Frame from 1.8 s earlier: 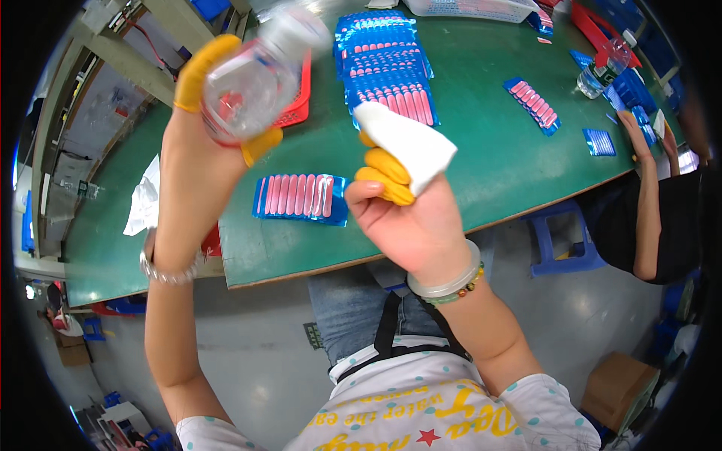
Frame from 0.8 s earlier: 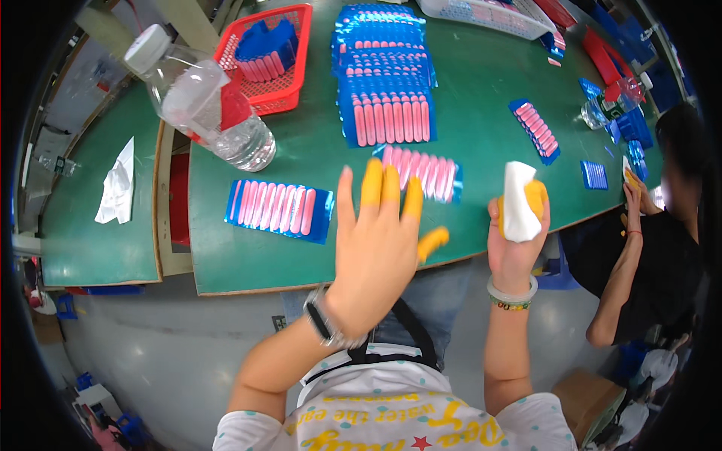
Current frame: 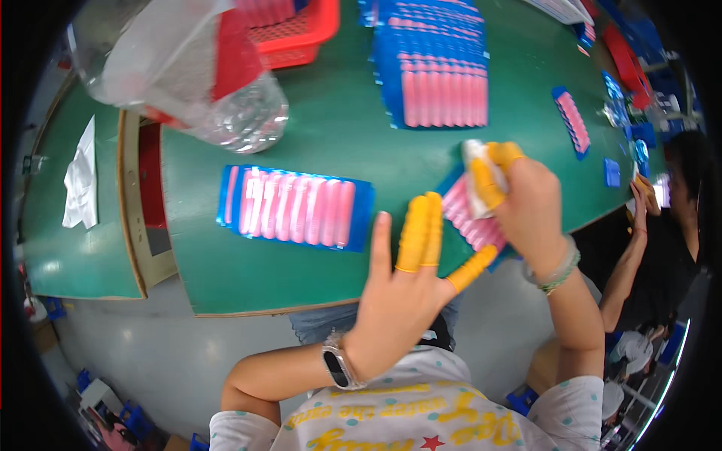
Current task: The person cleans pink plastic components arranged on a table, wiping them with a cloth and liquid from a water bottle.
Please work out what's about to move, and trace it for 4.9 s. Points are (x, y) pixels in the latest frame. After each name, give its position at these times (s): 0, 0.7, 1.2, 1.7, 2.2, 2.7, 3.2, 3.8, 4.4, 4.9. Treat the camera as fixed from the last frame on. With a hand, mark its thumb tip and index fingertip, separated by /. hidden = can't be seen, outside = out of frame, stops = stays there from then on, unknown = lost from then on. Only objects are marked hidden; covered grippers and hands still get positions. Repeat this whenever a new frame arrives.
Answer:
folded white cloth: (475, 175) (498, 178) (495, 175) (488, 210) (484, 243) (488, 262) (514, 237) (537, 237) (446, 201) (473, 174)
blue sheet of pink plastic strips: (476, 214) (483, 213) (479, 214) (471, 210) (475, 212) (478, 216) (308, 201) stops
blue sheet of pink plastic strips: (443, 98) (443, 98) (443, 98) (443, 98) (443, 98) (443, 98) (443, 98) (451, 133) (472, 224) (473, 221)
left hand: (444, 274)/(489, 247) (455, 285)/(493, 250) (447, 272)/(496, 241) (433, 264)/(444, 221) (417, 263)/(462, 231) (426, 262)/(462, 229) (354, 278)/(287, 222) (473, 227)/(442, 170) (436, 277)/(472, 249) (443, 268)/(475, 246)
right hand: (471, 192)/(475, 176) (489, 183)/(502, 163) (499, 190)/(506, 166) (478, 233)/(494, 211) (481, 254)/(501, 256) (476, 269)/(500, 258) (522, 231)/(528, 221) (541, 233)/(548, 213) (452, 211)/(460, 194) (470, 181)/(481, 169)

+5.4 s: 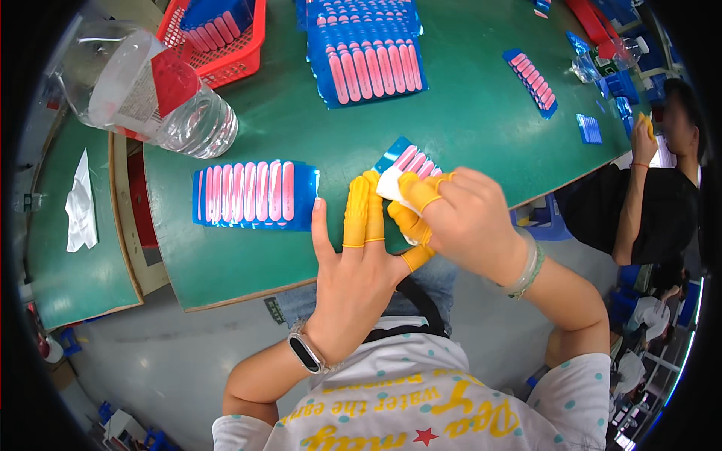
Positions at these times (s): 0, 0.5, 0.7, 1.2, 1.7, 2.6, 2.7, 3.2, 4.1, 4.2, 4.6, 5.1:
folded white cloth: (395, 189) (435, 177) (469, 174) (482, 204) (488, 171) (506, 156) (481, 159) (383, 175) (417, 176) (421, 169) (449, 140) (475, 159)
blue sheet of pink plastic strips: (417, 178) (418, 184) (423, 189) (426, 188) (407, 192) (257, 199) stops
blue sheet of pink plastic strips: (373, 71) (373, 71) (373, 71) (373, 71) (373, 71) (411, 144) (425, 183) (405, 181) (420, 175) (424, 174) (437, 177) (435, 175)
left hand: (393, 246)/(432, 220) (404, 263)/(407, 207) (404, 266)/(408, 205) (409, 266)/(406, 205) (409, 267)/(398, 207) (433, 219)/(405, 156) (429, 268)/(433, 208) (393, 256)/(427, 214) (400, 246)/(393, 204) (397, 252)/(385, 205) (400, 242)/(403, 193) (401, 247)/(426, 207)
right hand: (419, 200)/(426, 189) (436, 200)/(455, 195) (461, 189)/(477, 181) (474, 208)/(495, 206) (491, 167)/(500, 155) (512, 151)/(519, 138) (482, 153)/(490, 130) (405, 165)/(412, 157) (416, 184)/(421, 159) (418, 177)/(425, 154) (448, 148)/(461, 130) (469, 163)/(486, 155)

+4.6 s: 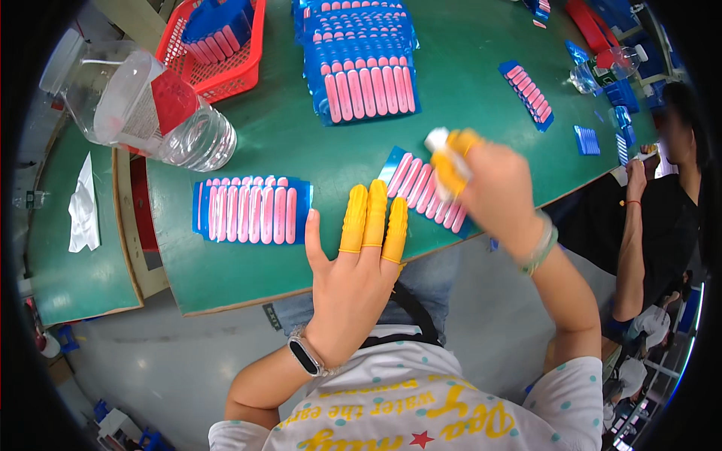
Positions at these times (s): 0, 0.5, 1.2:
folded white cloth: (442, 156) (468, 174) (444, 249)
left hand: (392, 255)/(395, 208) (393, 260)/(418, 222) (399, 261)/(418, 220)
right hand: (441, 163)/(454, 145) (463, 178)/(479, 170) (442, 259)/(453, 236)

